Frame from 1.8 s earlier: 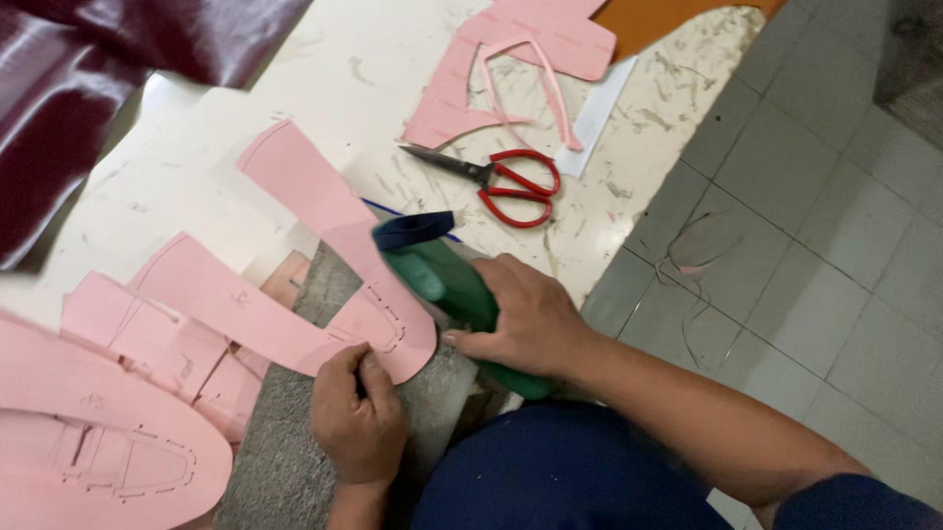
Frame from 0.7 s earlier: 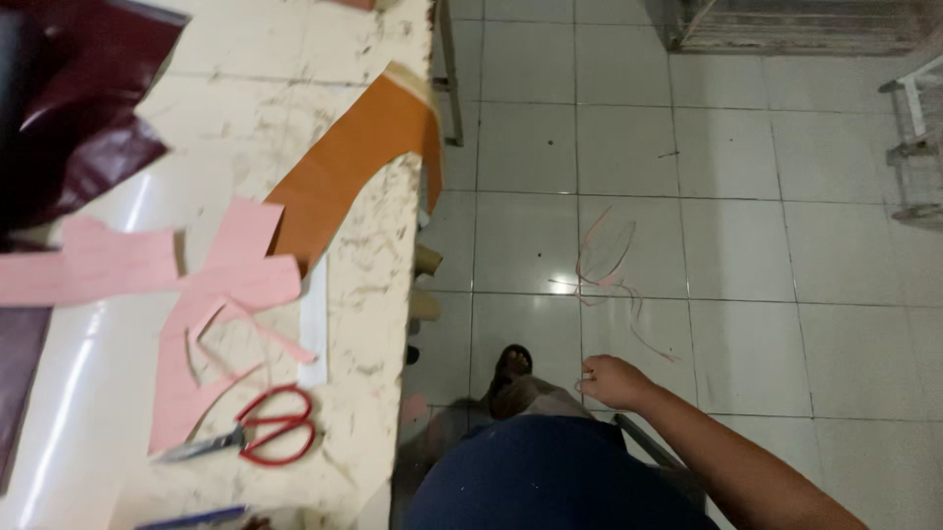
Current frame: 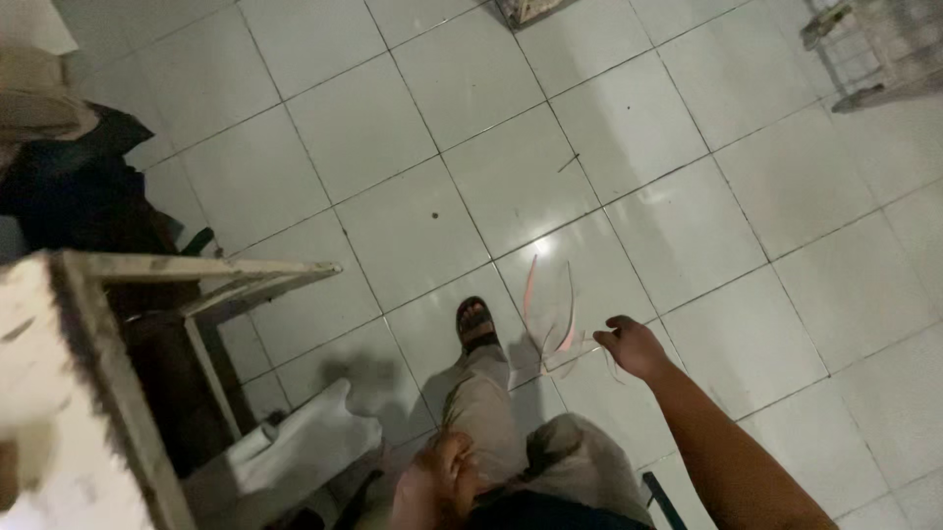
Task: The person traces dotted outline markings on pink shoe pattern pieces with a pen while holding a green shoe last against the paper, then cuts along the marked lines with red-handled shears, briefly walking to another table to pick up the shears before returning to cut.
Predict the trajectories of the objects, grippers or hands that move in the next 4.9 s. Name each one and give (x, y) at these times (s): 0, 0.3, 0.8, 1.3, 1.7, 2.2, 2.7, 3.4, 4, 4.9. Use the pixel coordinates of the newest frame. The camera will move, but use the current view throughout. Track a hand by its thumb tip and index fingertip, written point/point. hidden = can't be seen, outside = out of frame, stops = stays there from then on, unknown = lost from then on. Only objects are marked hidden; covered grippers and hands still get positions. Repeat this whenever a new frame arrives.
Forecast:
small metal punch: (569, 162) (569, 162) (542, 223) (506, 302) (468, 386) outside outside outside outside outside
left hand: (469, 450)/(465, 436) (525, 292)/(521, 283) (502, 247)/(493, 246) (496, 267)/(487, 265) (461, 392)/(452, 376) outside outside outside outside outside
right hand: (589, 330)/(607, 320) (570, 210)/(587, 205) (553, 146)/(569, 138) (491, 236)/(482, 236) (471, 360)/(454, 363) outside outside outside outside outside

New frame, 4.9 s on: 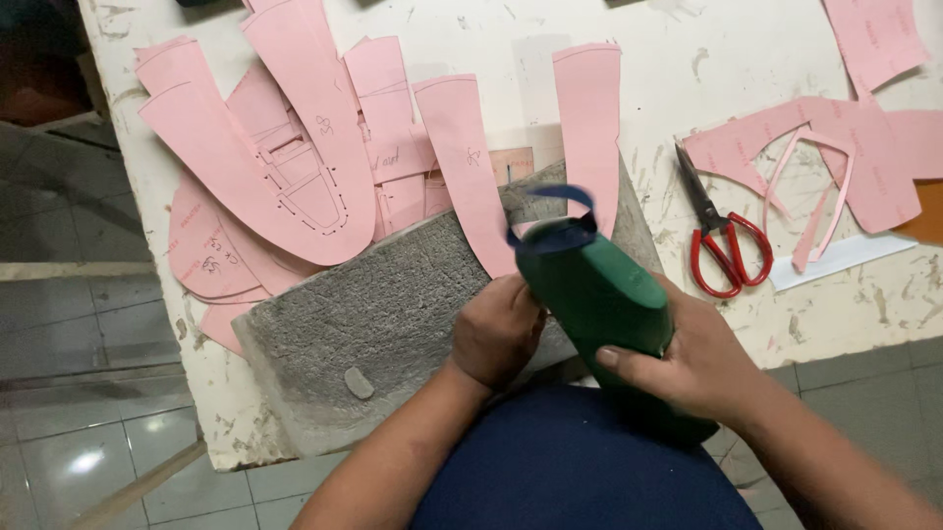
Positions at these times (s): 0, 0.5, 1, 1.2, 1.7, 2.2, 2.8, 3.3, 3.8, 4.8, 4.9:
green shoe last: (607, 317) (609, 281) (605, 280) (605, 278) (605, 279) (637, 340) (606, 286) (603, 285) (604, 286) (601, 278) (599, 279)
small metal punch: (506, 273) (504, 273) (500, 275) (499, 277) (501, 282) (496, 278) (489, 274) (493, 274) (494, 275) (480, 264) (480, 265)
left hand: (539, 294)/(544, 278) (515, 276)/(512, 267) (515, 277)/(509, 269) (517, 278)/(510, 270) (520, 281)/(512, 273) (533, 293)/(532, 275) (504, 273)/(501, 266) (512, 274)/(504, 267) (514, 273)/(506, 266) (499, 265)/(500, 261) (498, 263)/(497, 258)
right hand: (606, 361)/(609, 279) (594, 317)/(631, 235) (591, 320)/(629, 236) (592, 320)/(629, 236) (591, 324)/(629, 240) (605, 367)/(619, 264) (594, 331)/(619, 254) (592, 334)/(619, 255) (592, 335)/(619, 256) (590, 325)/(619, 253) (588, 327)/(616, 255)

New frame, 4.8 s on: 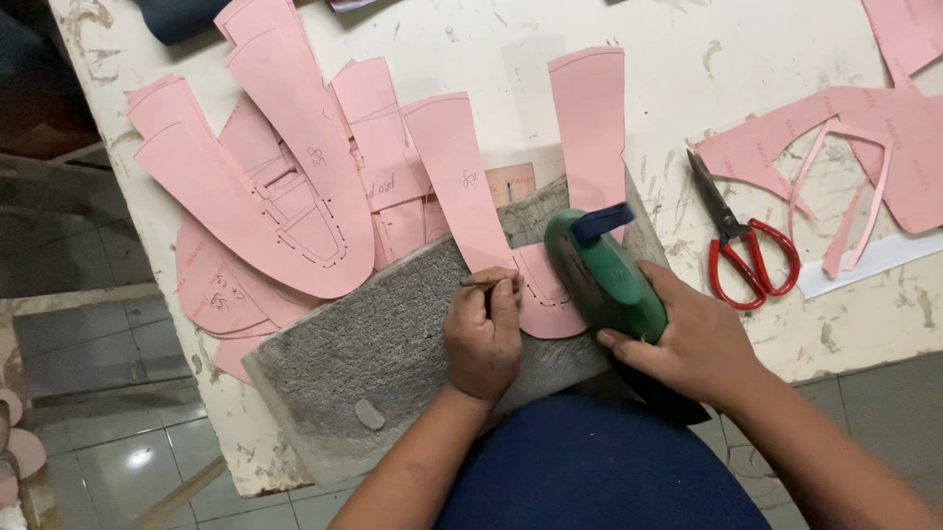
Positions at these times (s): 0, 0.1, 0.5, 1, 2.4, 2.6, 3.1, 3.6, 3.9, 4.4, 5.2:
green shoe last: (613, 294) (611, 296) (609, 297) (607, 299) (606, 291) (607, 291) (607, 292) (609, 296) (571, 295) (603, 281) (597, 281)
small metal punch: (486, 283) (486, 285) (490, 281) (492, 283) (466, 262) (477, 265) (494, 266) (509, 267) (494, 265) (469, 261) (481, 264)
left hand: (507, 283)/(507, 279) (504, 282)/(503, 277) (510, 280)/(499, 273) (512, 279)/(503, 272) (494, 263)/(484, 254) (500, 263)/(491, 256) (508, 263)/(501, 255) (511, 267)/(511, 252) (511, 274)/(512, 267) (484, 257)/(487, 253) (498, 265)/(491, 261)
right hand: (604, 340)/(633, 261) (602, 342)/(630, 263) (603, 347)/(628, 265) (598, 347)/(622, 265) (596, 338)/(630, 266) (598, 340)/(628, 261) (597, 339)/(630, 262) (599, 344)/(629, 265) (591, 368)/(596, 287) (592, 324)/(629, 253) (590, 328)/(627, 256)

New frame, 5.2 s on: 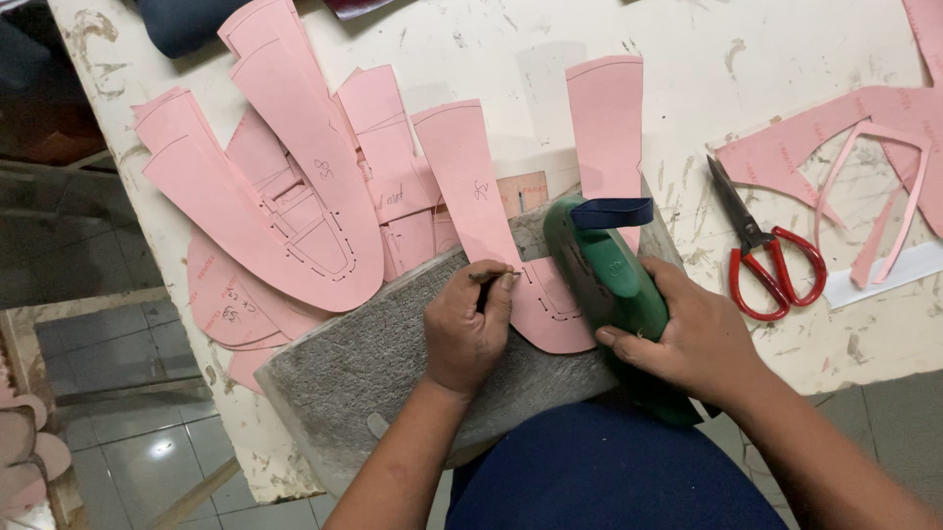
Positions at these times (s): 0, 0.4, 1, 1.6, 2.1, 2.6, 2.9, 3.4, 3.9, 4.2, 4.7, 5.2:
green shoe last: (611, 289) (610, 289) (578, 303) (609, 281) (609, 281) (608, 281) (609, 324) (666, 296) (687, 287) (687, 288) (686, 288) (676, 289)
small metal punch: (492, 274) (491, 274) (491, 269) (491, 264) (495, 269) (506, 277) (495, 275) (478, 272) (548, 260) (559, 255) (562, 255) (579, 251)
left hand: (510, 275)/(503, 271) (511, 275)/(504, 271) (523, 283)/(519, 270) (509, 268)/(503, 261) (514, 269)/(507, 265) (519, 273)/(514, 269) (533, 283)/(526, 267) (501, 268)/(502, 265) (566, 264)/(562, 253) (574, 259)/(572, 250) (578, 258)/(575, 252) (584, 259)/(585, 247)
right hand: (605, 338)/(643, 261) (604, 338)/(641, 262) (605, 383)/(607, 286) (602, 327)/(639, 253) (599, 329)/(638, 252) (597, 327)/(636, 251) (601, 379)/(608, 280) (656, 331)/(672, 281) (684, 316)/(681, 283) (686, 317)/(678, 285) (685, 317)/(676, 284) (673, 323)/(681, 280)

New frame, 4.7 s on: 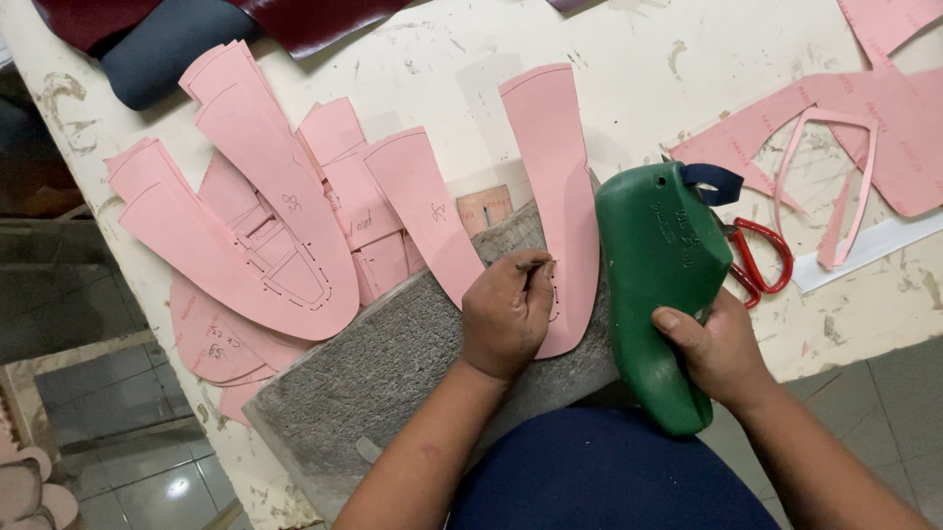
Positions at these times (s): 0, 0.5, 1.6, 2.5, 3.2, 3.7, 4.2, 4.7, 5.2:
green shoe last: (662, 283) (650, 285) (661, 285) (656, 287) (640, 322) (635, 312) (632, 312) (643, 296) (653, 283)
small metal punch: (533, 264) (549, 257) (532, 254) (533, 256) (521, 247) (513, 241) (479, 214) (434, 236) (413, 232)
left hand: (549, 265)/(545, 259) (555, 265)/(555, 254) (549, 260)/(542, 250) (550, 261)/(545, 254) (562, 275)/(564, 256) (535, 246)/(532, 246) (503, 220)/(510, 216) (455, 250)/(446, 246) (439, 245)/(443, 237)
right hand: (662, 313)/(654, 279) (649, 320)/(656, 275) (664, 317)/(662, 280) (658, 320)/(659, 280) (637, 394)/(644, 304) (619, 338)/(652, 274) (601, 314)/(646, 262) (630, 291)/(677, 243) (652, 277)/(683, 244)

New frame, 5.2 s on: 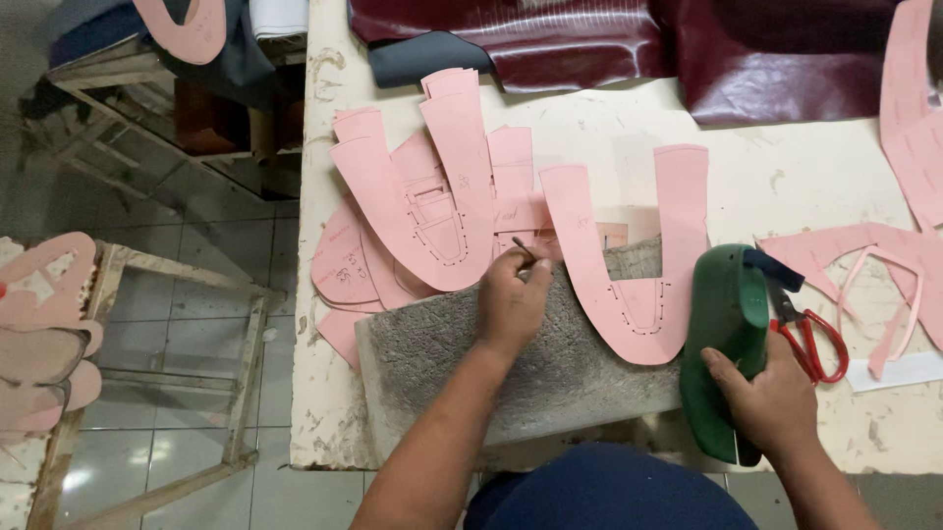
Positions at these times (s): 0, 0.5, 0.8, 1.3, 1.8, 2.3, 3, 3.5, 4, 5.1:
green shoe last: (725, 342) (800, 320) (797, 313) (795, 309) (783, 304) stops
stack of pink U-shaped shoe patterns: (427, 199) (427, 199) (427, 201) (414, 199) (422, 179) (406, 170) (502, 196) (494, 213) (534, 221) (457, 196)
left hand: (543, 264)/(544, 262) (395, 257)/(392, 253) (414, 227)/(363, 219) (383, 203)/(329, 197) (402, 186)/(336, 172) (349, 136)/(360, 141) (455, 191)/(489, 186) (465, 203)/(498, 201) (448, 211)/(467, 205) (544, 337)/(569, 313)
right hand: (708, 357)/(737, 341) (793, 310)/(806, 332) (779, 308)/(804, 321) (798, 316)/(852, 316) (684, 313)/(755, 281) (688, 291)/(736, 276) (681, 286)/(727, 265) (681, 291)/(726, 272) (683, 289)/(727, 265) (594, 391)/(591, 360)

